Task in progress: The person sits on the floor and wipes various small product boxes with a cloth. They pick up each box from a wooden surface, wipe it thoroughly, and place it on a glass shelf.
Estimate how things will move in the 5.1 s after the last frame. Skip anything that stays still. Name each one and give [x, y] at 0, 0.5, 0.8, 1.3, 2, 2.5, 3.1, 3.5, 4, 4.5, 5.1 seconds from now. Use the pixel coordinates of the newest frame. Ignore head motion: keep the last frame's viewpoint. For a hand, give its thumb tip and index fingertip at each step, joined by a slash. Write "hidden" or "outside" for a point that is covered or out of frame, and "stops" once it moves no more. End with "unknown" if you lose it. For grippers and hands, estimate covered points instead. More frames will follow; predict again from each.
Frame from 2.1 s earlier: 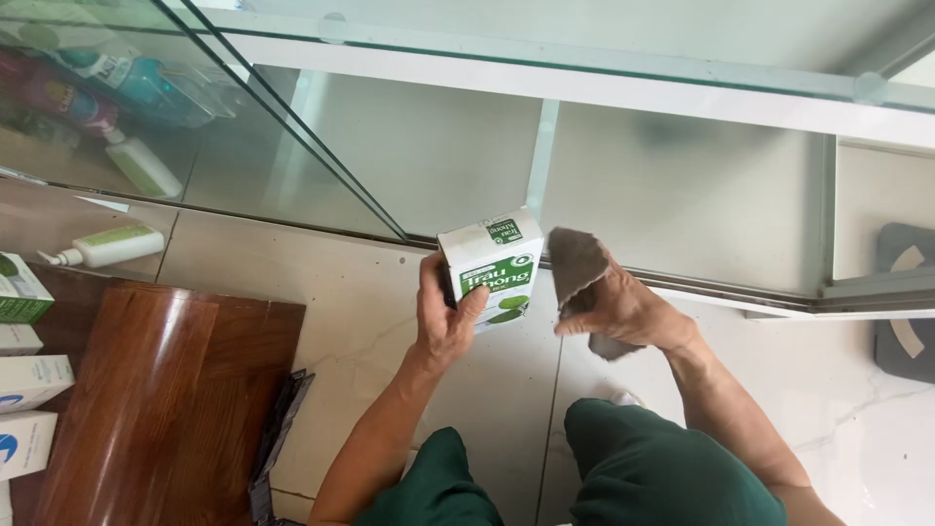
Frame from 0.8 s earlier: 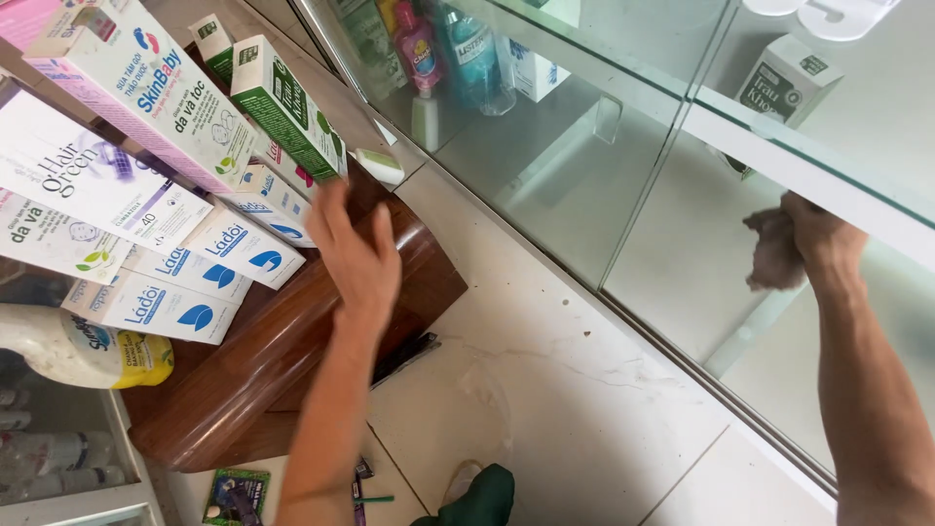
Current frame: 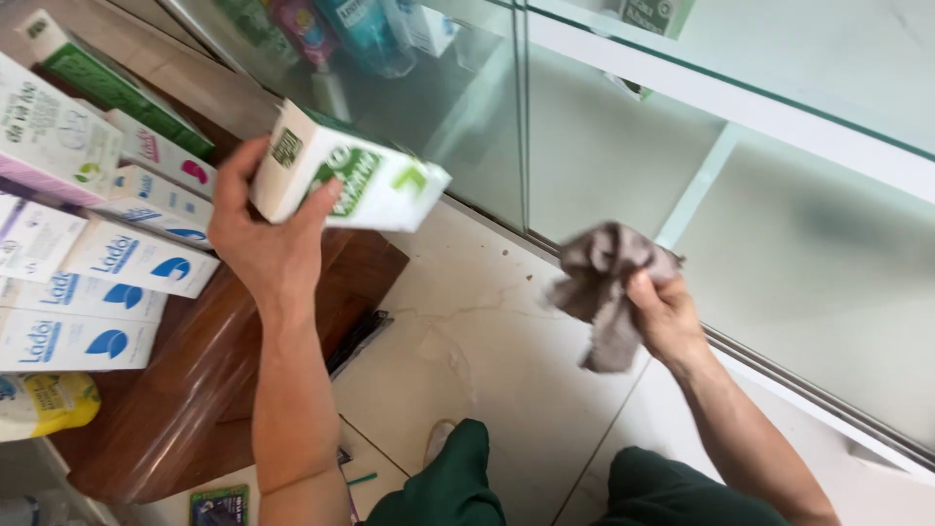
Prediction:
grey-brown cloth: [608, 285] [562, 324] [582, 267] [570, 341] [615, 256] [616, 244] [602, 262] [579, 313] [585, 341] [580, 259] [611, 270]
green and white Trau Khong box: [348, 178] [484, 282] [518, 310] [503, 310] [560, 338] [546, 308] [529, 265] [525, 252] [566, 296] [522, 241] [535, 305]
left hand: [334, 183]/[273, 143] [480, 261]/[453, 237] [529, 284]/[511, 257] [476, 262]/[489, 225] [603, 390]/[592, 293] [574, 343]/[564, 284] [530, 289]/[522, 257] [522, 286]/[497, 247] [578, 345]/[542, 304] [535, 286]/[518, 246] [507, 308]/[511, 278]
right hand: [638, 278]/[606, 262] [533, 336]/[533, 307] [556, 299]/[547, 264] [558, 361]/[517, 350] [597, 295]/[582, 292] [610, 232]/[586, 240] [579, 264]/[564, 255] [618, 264]/[578, 248] [587, 273]/[556, 278] [549, 317]/[605, 240] [587, 313]/[569, 297]

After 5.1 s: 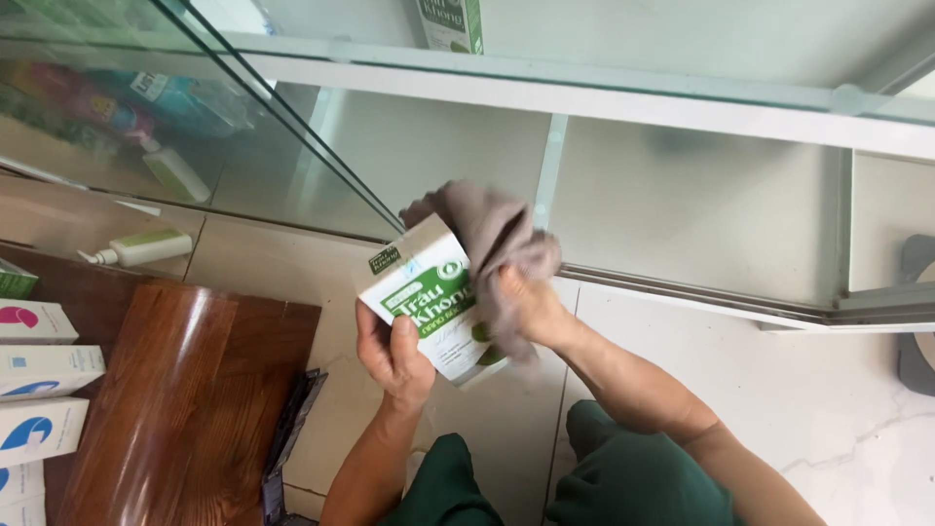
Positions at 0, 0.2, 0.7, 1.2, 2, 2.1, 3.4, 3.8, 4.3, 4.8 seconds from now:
grey-brown cloth: [497, 241] [510, 330] [557, 306] [579, 83] [522, 56] [516, 77] [639, 203] [556, 247] [575, 318] [590, 323]
green and white Trau Khong box: [434, 302] [410, 312] [480, 301] [540, 46] [472, 18] [463, 30] stops
green and white Trau Khong box: [16, 279] [16, 279] [16, 279] [16, 279] [16, 279] [16, 279] [9, 218] [457, 293] [558, 278] [601, 273]
left hand: [401, 319]/[396, 288] [359, 316]/[362, 282] [441, 321]/[415, 275] [450, 293]/[433, 259] [448, 314]/[440, 289] [427, 313]/[414, 289] outside [384, 262]/[385, 236] [526, 263]/[497, 230] [524, 257]/[505, 222]
right hand: [490, 289]/[470, 280] [506, 312]/[489, 312] [520, 335]/[507, 305] [523, 111]/[532, 107] [459, 61]/[480, 32] [469, 55]/[497, 29] [625, 200]/[601, 176] [623, 219]/[545, 205] [545, 324]/[535, 321] [574, 330]/[538, 317]

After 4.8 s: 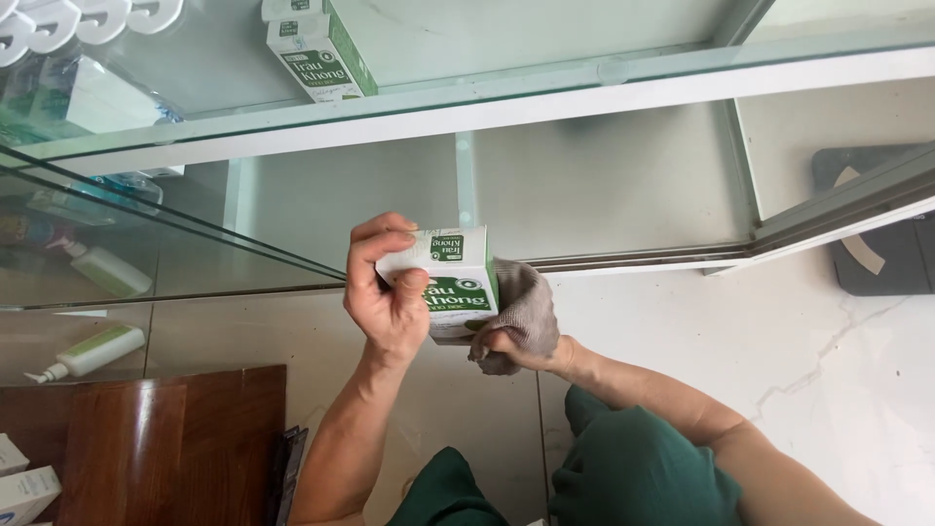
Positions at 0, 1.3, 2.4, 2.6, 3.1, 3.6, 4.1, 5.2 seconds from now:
grey-brown cloth: [522, 311] [470, 258] [526, 240] [509, 220] [514, 301] [535, 293] [502, 265] [487, 283]
green and white Trau Khong box: [443, 281] hidden [477, 249] [439, 229] [443, 238] [442, 265] [454, 284] [413, 234]
left hand: [415, 272]/[397, 240] [536, 312]/[485, 239] [475, 272]/[447, 232] [443, 253]/[412, 224] [425, 258]/[384, 226] [388, 245]/[387, 201] [427, 258]/[419, 211] [402, 265]/[374, 209]
right hand: [504, 323]/[476, 317] [449, 280]/[451, 224] [516, 224]/[502, 208] [486, 234]/[483, 206] [517, 233]/[471, 234] [525, 242]/[480, 235] [482, 276]/[477, 227] [457, 292]/[458, 261]

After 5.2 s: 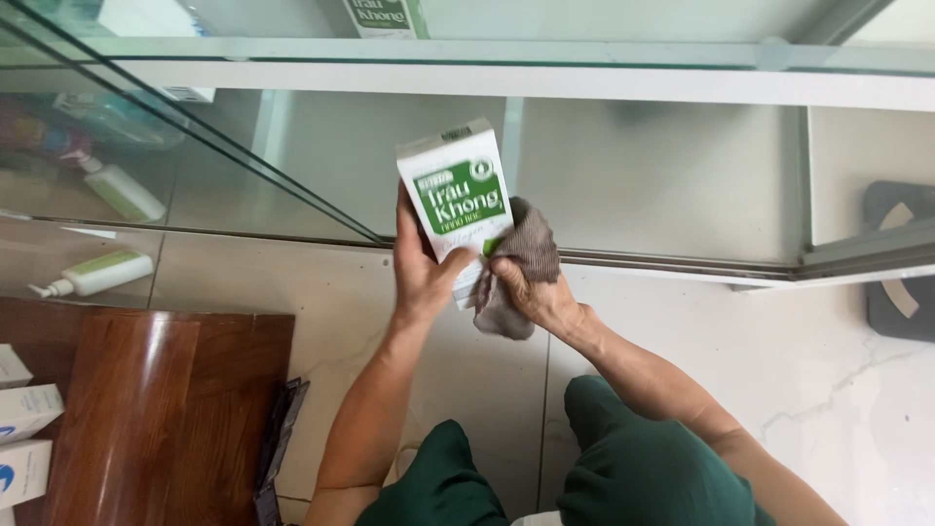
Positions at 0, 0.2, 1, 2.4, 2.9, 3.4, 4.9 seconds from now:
grey-brown cloth: [520, 266] [515, 273] [584, 240] [595, 251] [573, 259] [553, 255] [483, 238]
green and white Trau Khong box: [457, 205] [446, 212] [313, 50] [359, 33] [395, 73] stops
pink and white SkinBaby box: hidden hidden hidden hidden outside outside [458, 277]
left hand: [445, 234]/[420, 172] [457, 213]/[409, 178] [361, 64]/[316, 80] [424, 77]/[351, 65] [222, 288]/[155, 268] outside [488, 275]/[461, 239]
right hand: [489, 270]/[491, 240] [489, 256]/[500, 246] [564, 220]/[578, 223] [578, 235]/[585, 235] [555, 245]/[562, 237] [532, 256]/[533, 237] [483, 203]/[484, 213]

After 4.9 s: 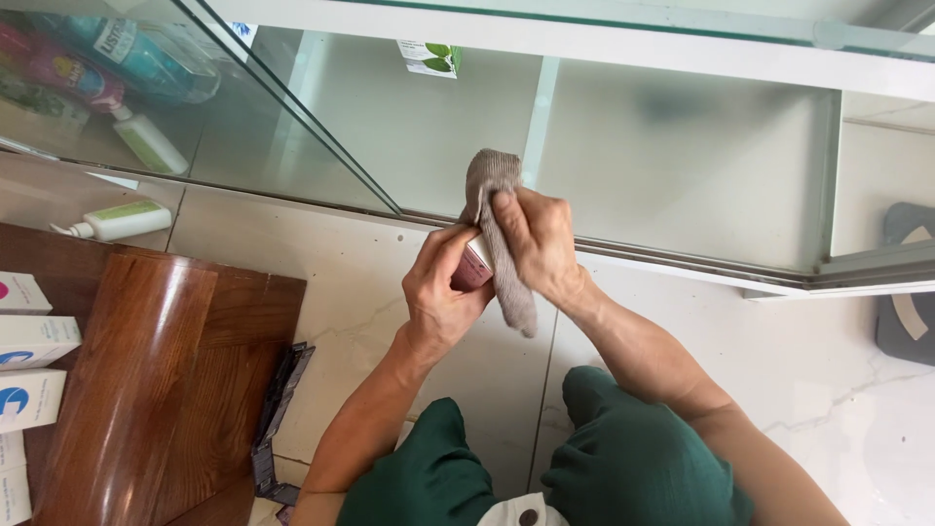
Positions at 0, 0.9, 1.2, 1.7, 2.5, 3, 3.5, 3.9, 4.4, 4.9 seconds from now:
grey-brown cloth: [498, 226] [501, 229] [499, 263] [502, 278] [481, 278] [501, 227] [510, 259] [496, 252] [516, 286] [507, 221]
pink and white SkinBaby box: [470, 263] [438, 231] [439, 237] [444, 238] [415, 228] [448, 260] [450, 239] [425, 236] [438, 222] [431, 245]
left hand: [499, 264]/[477, 225] [412, 229]/[392, 183] [412, 223]/[389, 171] [388, 216]/[372, 166] [370, 248]/[370, 159] [425, 260]/[445, 216] [457, 276]/[403, 199] [424, 255]/[379, 192] [419, 247]/[369, 204] [417, 255]/[392, 200]
right hand: [502, 190]/[502, 201] [478, 282]/[500, 243] [483, 298]/[506, 256] [492, 311]/[501, 255] [466, 330]/[457, 298] [488, 267]/[487, 227] [488, 287]/[501, 264] [478, 285]/[474, 245] [461, 266]/[447, 239] [507, 238]/[474, 235]

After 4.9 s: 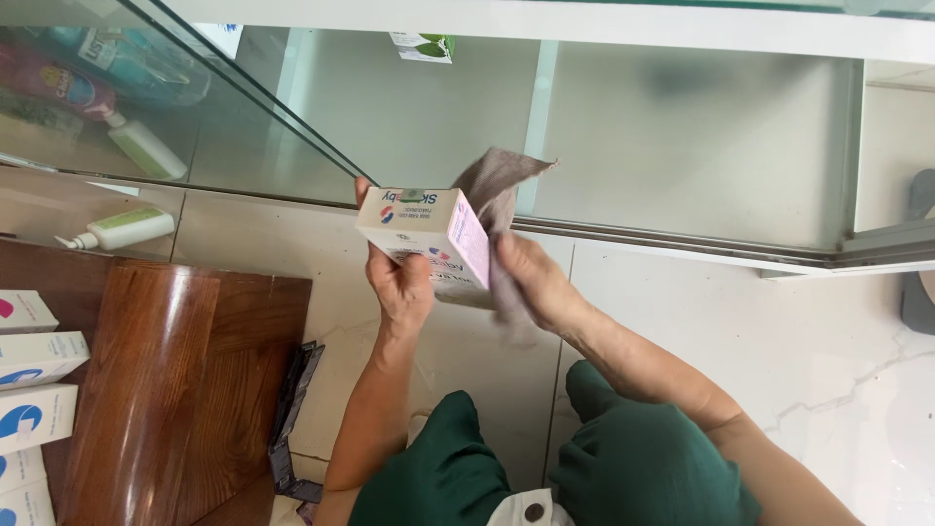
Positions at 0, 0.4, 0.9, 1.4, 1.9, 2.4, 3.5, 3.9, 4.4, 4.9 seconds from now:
grey-brown cloth: [504, 212] [506, 200] [489, 263] [478, 305] [542, 279] [562, 288] [557, 257] [589, 228] [569, 200] [563, 204]
pink and white SkinBaby box: [427, 240] [464, 236] [513, 254] [433, 221] [418, 96] [374, 17] [412, 72] stops
purple and white Hair Green box: hidden hidden hidden hidden hidden hidden outside [225, 262] [514, 179] [514, 165]
left hand: [412, 251]/[386, 196] [457, 254]/[417, 199] [523, 326]/[463, 201] [470, 242]/[375, 170] [427, 69]/[345, 47] [433, 33]/[346, 34] outside [253, 331]/[174, 250] [502, 222]/[514, 175] [490, 195]/[516, 165]
right hand: [505, 229]/[471, 227] [501, 262]/[480, 224] [481, 312]/[477, 286] [477, 322]/[486, 338] [534, 301]/[528, 318] [554, 301]/[542, 313] [565, 287]/[543, 279] [605, 265]/[591, 235] [538, 263]/[560, 194] [533, 265]/[547, 187]

